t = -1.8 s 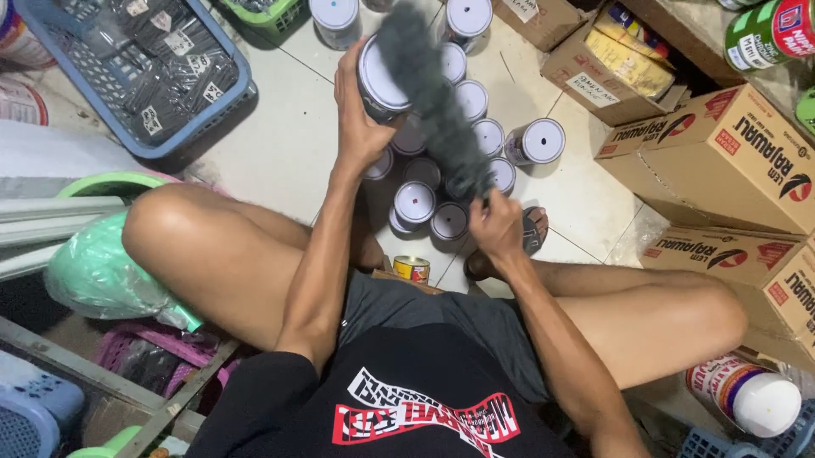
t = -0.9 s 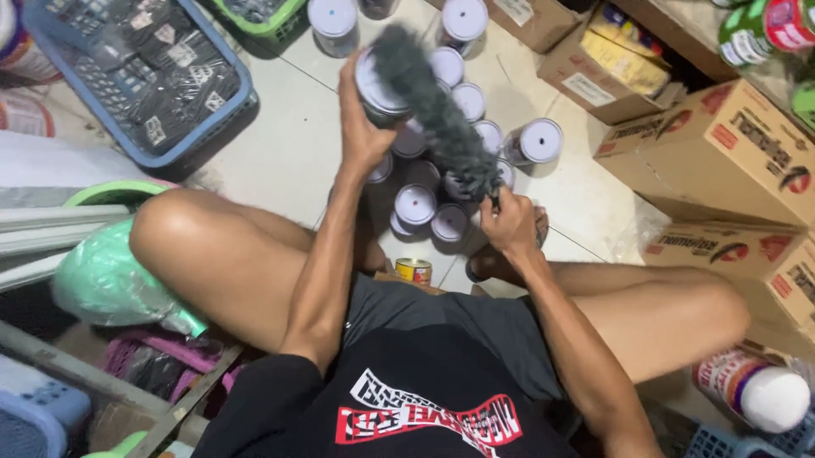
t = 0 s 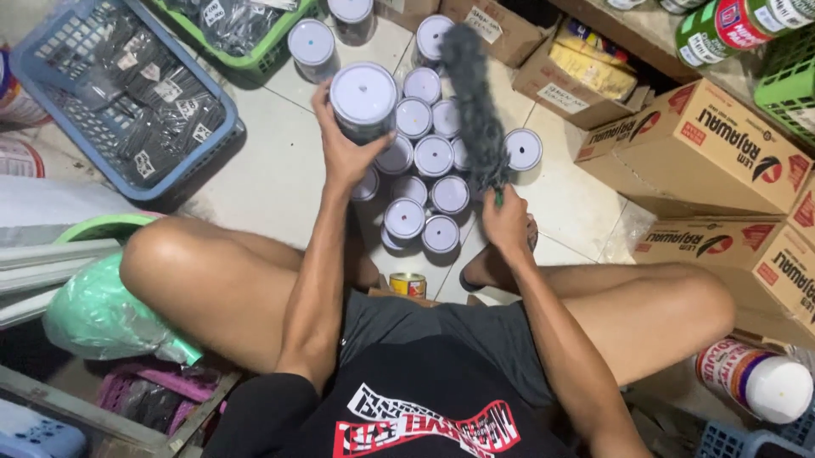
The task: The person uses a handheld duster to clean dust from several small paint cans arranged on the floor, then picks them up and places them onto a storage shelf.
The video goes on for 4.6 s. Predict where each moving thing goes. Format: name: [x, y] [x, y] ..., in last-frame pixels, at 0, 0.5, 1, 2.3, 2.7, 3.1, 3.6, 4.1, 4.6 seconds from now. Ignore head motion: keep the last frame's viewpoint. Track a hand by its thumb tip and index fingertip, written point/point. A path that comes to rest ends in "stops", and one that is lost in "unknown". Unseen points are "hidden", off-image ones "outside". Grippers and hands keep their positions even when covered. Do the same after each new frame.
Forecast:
dark grey fluffy duster: [478, 114] [460, 194] stops
black ABC paint can: [364, 103] [401, 129] [444, 126] outside outside outside outside outside outside
left hand: [386, 135]/[330, 82] [365, 122]/[397, 109] [417, 85]/[437, 83] outside outside outside outside outside outside
right hand: [488, 192]/[492, 205] [483, 116]/[451, 96] [516, 95]/[478, 69] outside outside outside outside outside outside

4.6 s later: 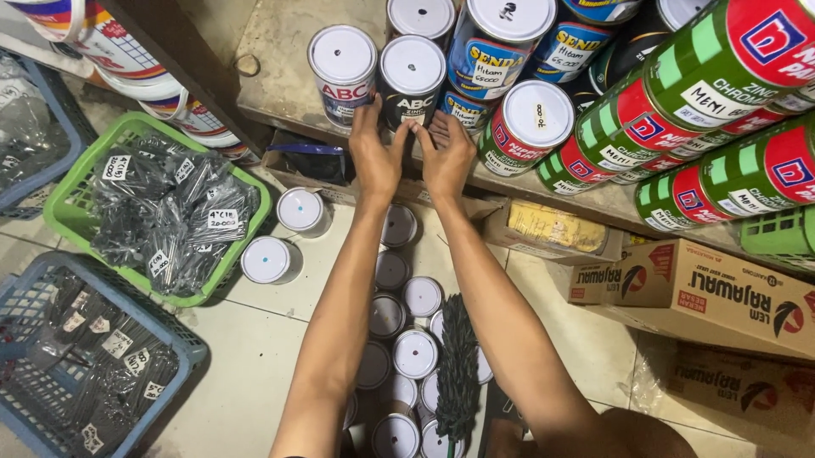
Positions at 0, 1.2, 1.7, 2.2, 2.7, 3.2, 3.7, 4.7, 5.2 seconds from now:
dark grey fluffy duster: [458, 369] [458, 369] [458, 369] [458, 369] [458, 369] [458, 369] [460, 345] [382, 321] [400, 301]
blue Sendai paint can: [397, 228] [397, 228] [397, 228] [394, 216] [404, 236] [378, 364] [330, 371] [311, 352] [311, 348]
left hand: [412, 121]/[381, 94] [342, 209]/[317, 196] [339, 346]/[327, 334] [347, 355]/[332, 347] [342, 356]/[332, 348] [322, 369]/[364, 327] [286, 405]/[331, 347] [288, 369]/[303, 329] [295, 368]/[302, 336]
right hand: [413, 124]/[435, 113] [421, 208]/[420, 199] [417, 282]/[430, 261] [378, 231]/[412, 195] [407, 249]/[447, 206] [420, 356]/[386, 303] [439, 413]/[482, 397] [454, 436]/[464, 447] [458, 409]/[461, 419]

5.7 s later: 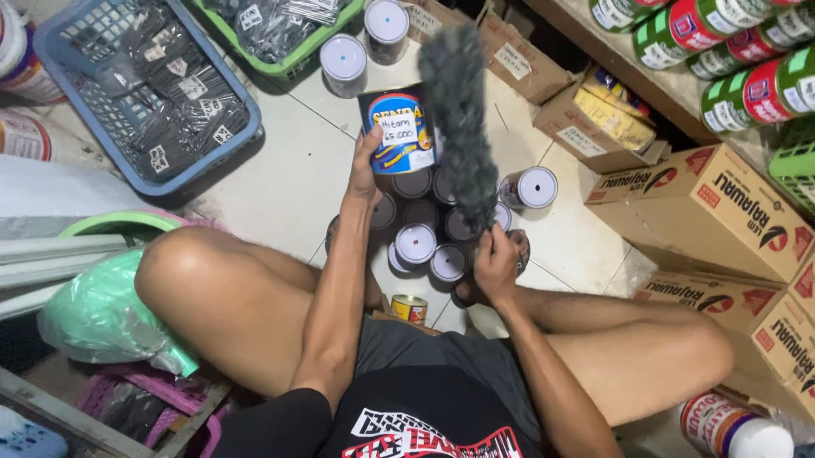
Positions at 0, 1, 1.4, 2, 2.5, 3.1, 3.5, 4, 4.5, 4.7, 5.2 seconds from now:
dark grey fluffy duster: [461, 130] [445, 142] [439, 146] [468, 138] [476, 135] [449, 147] [469, 146] [439, 153] [471, 148] [484, 135] [485, 136]
blue Sendai paint can: [397, 129] [402, 133] [398, 135] [413, 132] [413, 124] [400, 129] [412, 135] [401, 140] [420, 143] [418, 130] [414, 126]
left hand: [379, 127]/[388, 114] [398, 128]/[392, 111] [394, 131]/[393, 117] [399, 125]/[400, 111] [387, 111]/[405, 102] [372, 114]/[396, 104] [385, 116]/[409, 115] [379, 119]/[398, 107] [395, 126]/[417, 113] [375, 114]/[412, 100] [372, 113]/[400, 104]
right hand: [490, 233]/[485, 245] [482, 234]/[479, 241] [489, 236]/[487, 248] [500, 224]/[495, 240] [504, 230]/[499, 246] [493, 236]/[492, 244] [504, 236]/[503, 251] [490, 241]/[493, 247] [497, 237]/[497, 250] [511, 233]/[505, 244] [505, 231]/[503, 247]

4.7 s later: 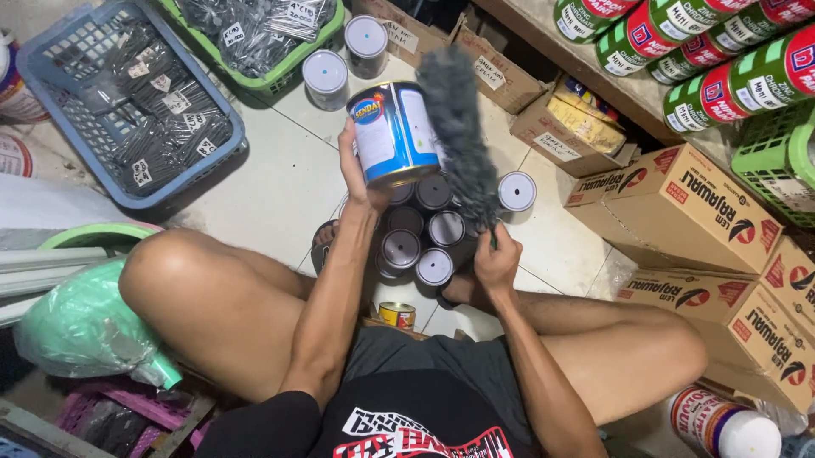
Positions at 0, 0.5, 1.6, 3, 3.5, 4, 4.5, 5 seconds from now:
dark grey fluffy duster: [460, 140] [460, 141] [514, 123] [463, 145] [444, 148] [416, 154] [430, 154] [449, 153]
blue Sendai paint can: [393, 134] [390, 131] [397, 114] [399, 122] [397, 128] [398, 132] [394, 130] [391, 122]
left hand: [352, 120]/[387, 107] [349, 120]/[377, 112] [421, 145]/[368, 79] [421, 152]/[381, 94] [413, 163]/[380, 98] [416, 157]/[376, 102] [416, 165]/[376, 99] [413, 154]/[369, 94]
right hand: [490, 233]/[485, 244] [484, 230]/[483, 246] [520, 231]/[511, 241] [490, 234]/[491, 246] [484, 231]/[482, 246] [474, 235]/[466, 236] [489, 232]/[482, 243] [494, 236]/[485, 224]

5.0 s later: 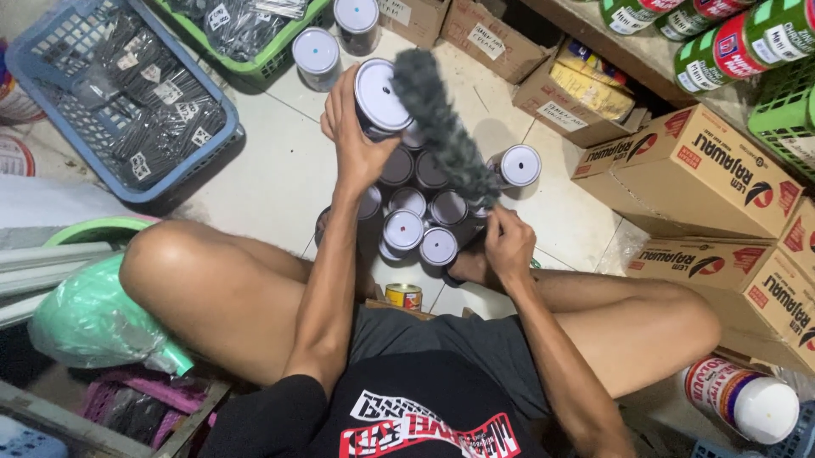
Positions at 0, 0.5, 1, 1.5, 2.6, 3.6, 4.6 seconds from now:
dark grey fluffy duster: [446, 130] [409, 149] [416, 135] [484, 104] [475, 123] [403, 163] [441, 91]
blue Sendai paint can: [382, 99] [382, 98] [383, 100] [388, 96] [382, 105] [377, 100] [466, 122]
left hand: [407, 132]/[357, 71] [398, 117]/[350, 67] [403, 129]/[360, 70] [414, 128]/[355, 62] [384, 114]/[342, 64] [395, 139]/[325, 105] [413, 116]/[422, 86]
right hand: [496, 213]/[487, 201] [481, 225]/[473, 212] [488, 212]/[483, 231] [514, 207]/[508, 224] [503, 224]/[503, 240] [465, 220]/[465, 228] [482, 125]/[493, 91]

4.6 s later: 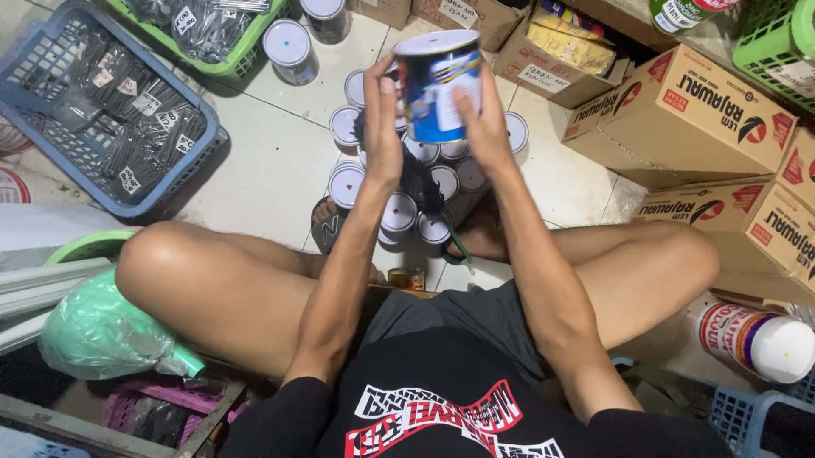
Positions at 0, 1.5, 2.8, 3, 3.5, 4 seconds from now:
blue Sendai paint can: [439, 87] outside outside outside outside outside
left hand: [383, 85]/[391, 56] outside outside outside outside outside
right hand: [455, 87]/[464, 53] outside outside outside outside outside

